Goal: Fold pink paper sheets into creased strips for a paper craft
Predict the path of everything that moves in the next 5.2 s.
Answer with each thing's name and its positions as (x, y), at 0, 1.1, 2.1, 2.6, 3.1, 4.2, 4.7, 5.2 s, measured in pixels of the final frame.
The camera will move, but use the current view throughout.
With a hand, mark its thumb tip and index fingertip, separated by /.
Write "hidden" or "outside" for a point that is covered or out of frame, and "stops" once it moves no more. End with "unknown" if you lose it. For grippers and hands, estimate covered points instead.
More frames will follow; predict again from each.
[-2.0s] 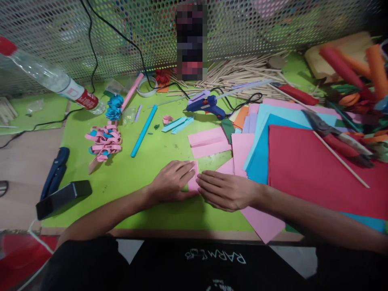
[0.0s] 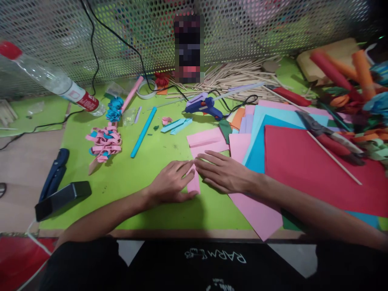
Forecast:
left hand: (198, 194)/(195, 171) (194, 195)/(194, 172) (182, 182)/(188, 180) (189, 181)/(194, 177) (194, 181)/(194, 176) (195, 184)/(195, 173) (191, 190)/(194, 185) (192, 192)/(195, 189)
right hand: (205, 182)/(197, 171) (208, 209)/(199, 194) (204, 197)/(196, 187) (204, 195)/(195, 186) (205, 191)/(197, 184) (201, 182)/(194, 176) stops

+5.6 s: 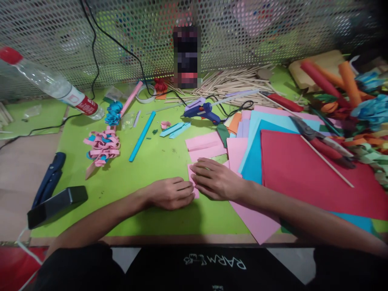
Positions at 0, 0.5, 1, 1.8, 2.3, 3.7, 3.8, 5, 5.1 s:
left hand: (191, 199)/(194, 194) (190, 201)/(194, 196) (189, 204)/(192, 197) (189, 193)/(191, 184) (189, 186)/(190, 176) (189, 197)/(190, 186) (190, 199)/(191, 187) (192, 203)/(191, 199) (193, 194)/(190, 187)

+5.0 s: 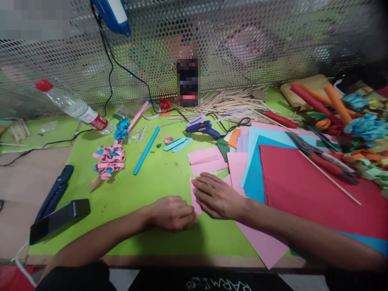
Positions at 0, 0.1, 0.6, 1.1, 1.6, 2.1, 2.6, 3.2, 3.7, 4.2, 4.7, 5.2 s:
narrow folded pink paper strip: (195, 197) (195, 198) (195, 195) (194, 196) (195, 196) (198, 196) (200, 187) (201, 185) (196, 176) (206, 166) stops
wide pink paper sheet: (258, 235) (258, 235) (258, 235) (258, 235) (258, 235) (258, 235) (258, 235) (258, 235) (258, 235) (258, 235) (267, 219) (257, 221)
left hand: (195, 219)/(193, 215) (196, 210)/(192, 202) (188, 194)/(193, 188) (188, 200)/(186, 200) (192, 197)/(190, 196) (193, 196)/(192, 195) (189, 193)/(193, 188) (189, 188)/(191, 188) (179, 182)/(180, 180) (190, 172)/(191, 170) (210, 192)/(215, 186) (199, 207)/(206, 203)
right hand: (199, 201)/(193, 193) (199, 201)/(193, 193) (198, 200)/(199, 194) (202, 202)/(201, 203) (201, 196)/(200, 198) (205, 198)/(201, 196) (216, 190)/(208, 191) (220, 188)/(212, 189) (228, 171)/(219, 169) (239, 165)/(226, 163) (244, 163)/(232, 161) (243, 164)/(231, 163)

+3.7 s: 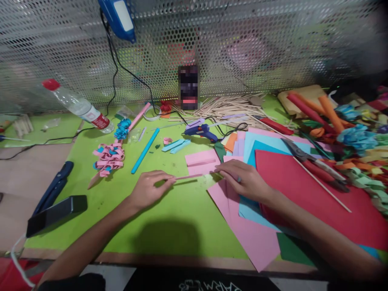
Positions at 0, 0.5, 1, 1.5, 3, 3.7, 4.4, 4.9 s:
narrow folded pink paper strip: (193, 177) (202, 168) stops
wide pink paper sheet: (242, 224) (242, 224) (245, 221) (236, 221) (195, 211) (208, 199) (205, 194) (201, 193)
left hand: (175, 182)/(176, 181) (186, 173)/(187, 171) (205, 193)/(210, 188) (193, 207)/(200, 204) (186, 205)/(186, 193) (193, 207)/(196, 203) (192, 205)/(195, 202) (188, 198)/(190, 195)
right hand: (223, 174)/(215, 171) (234, 168)/(221, 166) (239, 167)/(227, 164) (238, 167)/(226, 166) (227, 179)/(215, 174) (233, 190)/(225, 187) (225, 206)/(209, 200) (218, 214)/(207, 204)

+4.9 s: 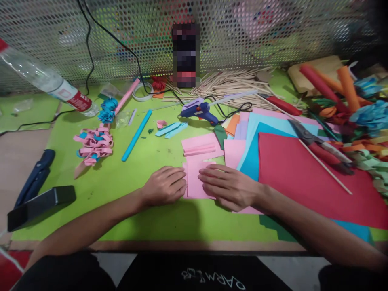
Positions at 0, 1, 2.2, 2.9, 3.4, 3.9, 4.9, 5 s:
left hand: (185, 185)/(186, 182) (184, 189)/(187, 183) (184, 188)/(186, 179) (185, 192)/(187, 179) (185, 190)/(187, 178) (184, 189)/(187, 178) (191, 192)/(192, 179) (191, 192)/(192, 179)

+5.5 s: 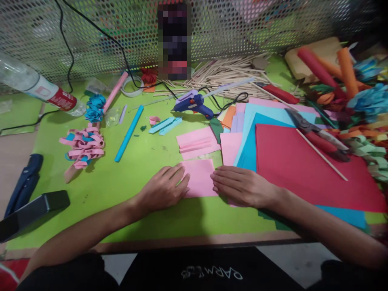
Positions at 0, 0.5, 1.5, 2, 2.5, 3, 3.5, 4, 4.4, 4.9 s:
wide pink paper sheet: (198, 178) (198, 178) (199, 179) (198, 184) (195, 189) (191, 190) (192, 184) (186, 180) (181, 176) (184, 184)
left hand: (188, 188)/(189, 176) (187, 188)/(189, 176) (187, 188)/(189, 176) (197, 211)/(197, 183) (187, 201)/(192, 200) (185, 174)/(186, 173) (175, 170)/(179, 169) (184, 168)/(185, 170) (177, 164)/(176, 166) (182, 173)/(185, 172)
right hand: (220, 192)/(214, 188) (216, 190)/(214, 186) (218, 195)/(212, 168) (210, 207)/(207, 175) (218, 187)/(207, 184) (197, 174)/(198, 180) (196, 168)/(194, 172) (193, 167)/(191, 167) (202, 156)/(202, 157) (191, 172)/(190, 174)

